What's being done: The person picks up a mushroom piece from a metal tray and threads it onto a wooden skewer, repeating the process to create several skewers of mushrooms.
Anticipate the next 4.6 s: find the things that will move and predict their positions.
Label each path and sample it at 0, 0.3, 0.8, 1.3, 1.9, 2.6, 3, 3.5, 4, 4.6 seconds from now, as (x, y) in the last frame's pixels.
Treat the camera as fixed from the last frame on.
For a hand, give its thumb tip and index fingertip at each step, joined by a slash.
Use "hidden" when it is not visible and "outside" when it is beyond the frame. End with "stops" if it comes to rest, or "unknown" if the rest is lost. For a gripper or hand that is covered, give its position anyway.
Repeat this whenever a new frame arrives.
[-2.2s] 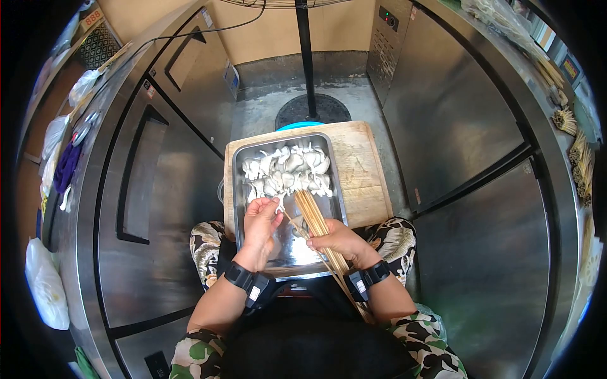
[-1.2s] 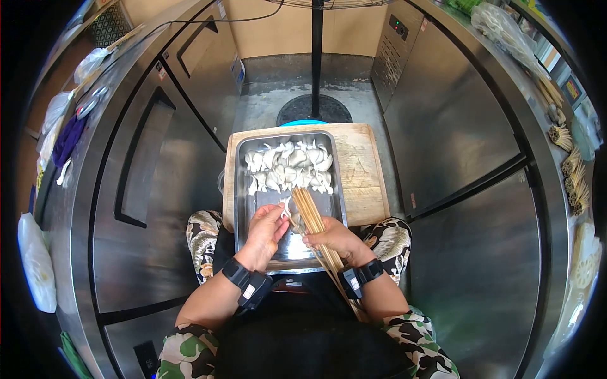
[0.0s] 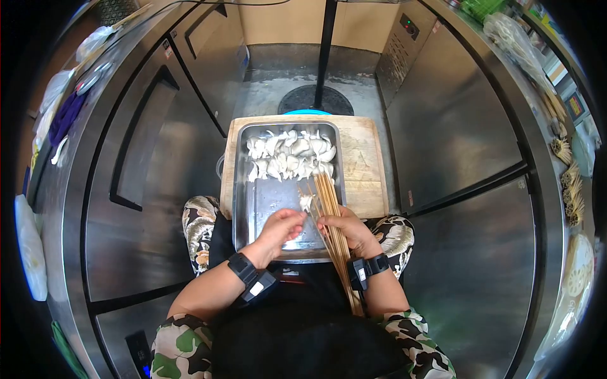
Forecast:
slender oyster mushroom piece: (253, 172) (253, 172) (253, 172) (253, 172) (254, 163) (248, 164) (273, 175) (292, 179) (295, 186) (299, 200)
left hand: (304, 213)/(301, 218) (316, 224)/(317, 227) (323, 225)/(325, 226) (266, 185)/(266, 184) (255, 162)/(249, 165) (240, 159)/(244, 160) (267, 168)/(270, 167) (288, 172)/(289, 163) (291, 180)/(292, 175) (294, 191)/(294, 189)
right hand: (322, 220)/(320, 215) (322, 220)/(319, 212) (328, 221)/(327, 215) (328, 220)/(329, 215) (326, 220)/(328, 216) (325, 220)/(326, 217) (321, 224)/(322, 218) (317, 227)/(320, 220) stops

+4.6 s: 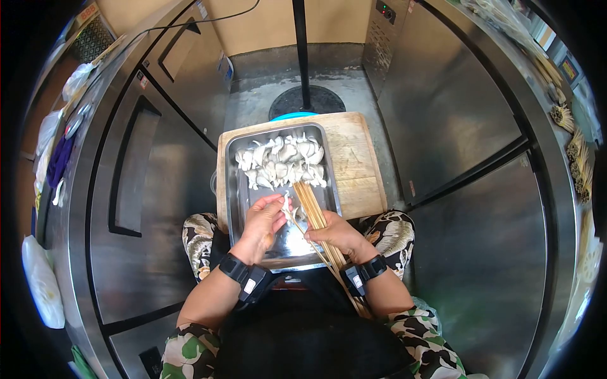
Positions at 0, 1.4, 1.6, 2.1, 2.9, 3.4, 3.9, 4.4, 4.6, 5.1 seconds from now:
white oyster mushroom piece: (251, 179) (251, 179) (251, 176) (247, 172) (276, 185) (277, 186) (277, 184) (278, 190) (280, 194) (285, 207)
left hand: (281, 200)/(281, 197) (263, 187)/(263, 186) (249, 173)/(248, 173) (242, 170)/(241, 172) (271, 181)/(271, 172) (271, 181)/(265, 173) (273, 184)/(270, 172) (269, 183)/(269, 180) (273, 188)/(271, 185) (276, 199)/(276, 196)
right hand: (305, 236)/(309, 228) (314, 228)/(313, 222) (314, 225)/(312, 219) (314, 222)/(314, 219) (308, 231)/(310, 223) (307, 234)/(310, 225) (307, 234)/(311, 225) (306, 238)/(311, 228) stops

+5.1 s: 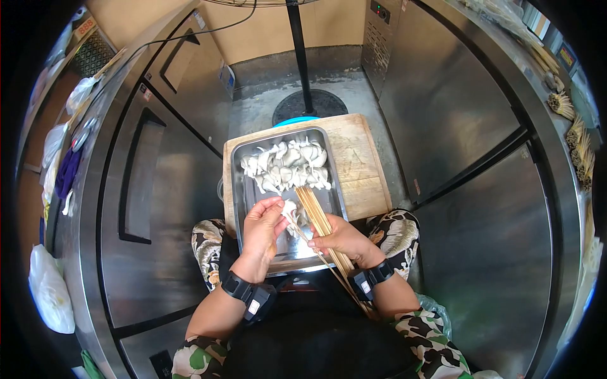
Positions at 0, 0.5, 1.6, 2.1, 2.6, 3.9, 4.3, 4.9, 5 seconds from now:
white oyster mushroom piece: (289, 210) (299, 222) (303, 212) (302, 214) stops
thin oyster mushroom piece: (268, 184) (268, 184) (267, 184) (266, 189) (277, 191) (285, 188) (286, 188) stops
left hand: (280, 203)/(279, 200) (293, 212)/(292, 212) (270, 187)/(261, 186) (270, 191)/(260, 186) (275, 191)/(271, 179) (281, 187)/(278, 177) stops
right hand: (310, 245)/(314, 231) (306, 243)/(306, 224) (322, 227)/(320, 218) (322, 230)/(316, 220) (316, 231)/(314, 221) (317, 235)/(315, 225) stops

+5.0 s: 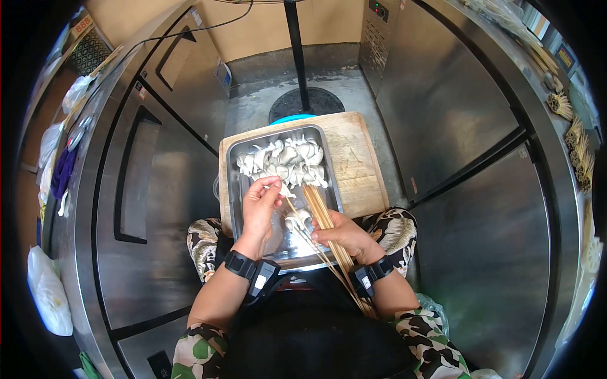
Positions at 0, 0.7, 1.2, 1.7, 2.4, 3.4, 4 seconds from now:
thin oyster mushroom piece: (285, 190) (299, 209) (303, 208) (303, 211) (305, 207) hidden hidden
curved oyster mushroom piece: hidden (259, 180) (259, 180) (259, 180) (259, 180) (277, 189) (288, 189)
left hand: (279, 184)/(279, 179) (296, 202)/(296, 198) (297, 202)/(294, 194) (300, 200)/(297, 196) (266, 185)/(265, 184) (275, 186)/(272, 172) (284, 188)/(279, 177)
right hand: (313, 237)/(313, 225) (314, 238)/(314, 223) (315, 232)/(314, 216) (319, 227)/(315, 218) (324, 225)/(323, 217) (315, 231)/(317, 222) (314, 232)/(317, 222)

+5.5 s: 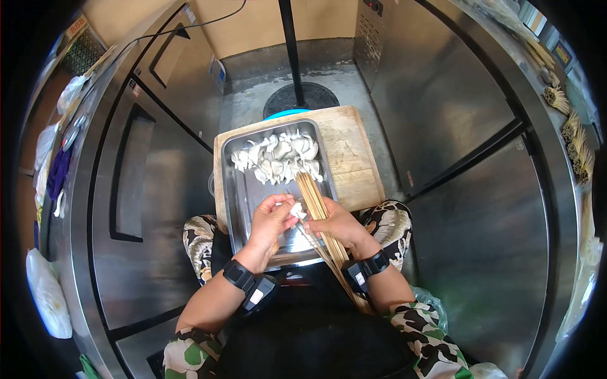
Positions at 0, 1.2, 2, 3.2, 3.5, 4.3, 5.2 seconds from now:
bundle of wooden skewers: (328, 234) (334, 235) (340, 235) (346, 235) (353, 238) (348, 229) (347, 227)
curved oyster mushroom piece: (297, 210) (302, 204) (303, 204) (303, 188) (302, 186) (305, 192) hidden
broad oyster mushroom piece: (262, 174) (262, 174) (262, 174) (262, 174) (262, 174) (262, 174) (250, 179)
left hand: (291, 201)/(291, 198) (313, 221)/(314, 222) (314, 223)/(311, 226) (331, 234)/(331, 240) (332, 232)/(331, 237) (322, 240)/(327, 243) (251, 181)/(247, 180)
right hand: (304, 227)/(304, 210) (318, 215)/(315, 210) (328, 211)/(320, 206) (346, 215)/(335, 216) (357, 236)/(351, 242) (337, 205)/(337, 208) (333, 205)/(332, 204)

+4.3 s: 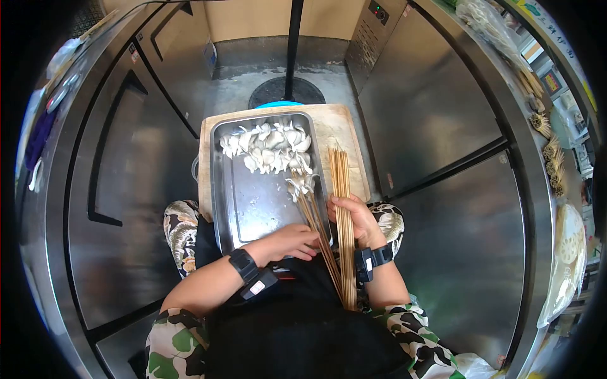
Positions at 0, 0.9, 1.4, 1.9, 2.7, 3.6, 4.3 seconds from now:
broad oyster mushroom piece: (251, 163) (241, 166) (292, 149) (295, 138) (292, 142) (307, 171) (295, 183)
left hand: (316, 233)/(319, 236) (241, 168)/(237, 167) (285, 155)/(285, 140) (291, 145)/(283, 127) (288, 141)/(285, 133) (305, 172)/(300, 170) (296, 181)/(287, 176)
right hand: (334, 199)/(334, 201) (331, 198)/(329, 197) (325, 203)/(324, 203) (319, 206)/(317, 206) (316, 209)/(314, 207) (316, 207)/(316, 204) (319, 204)/(317, 202)

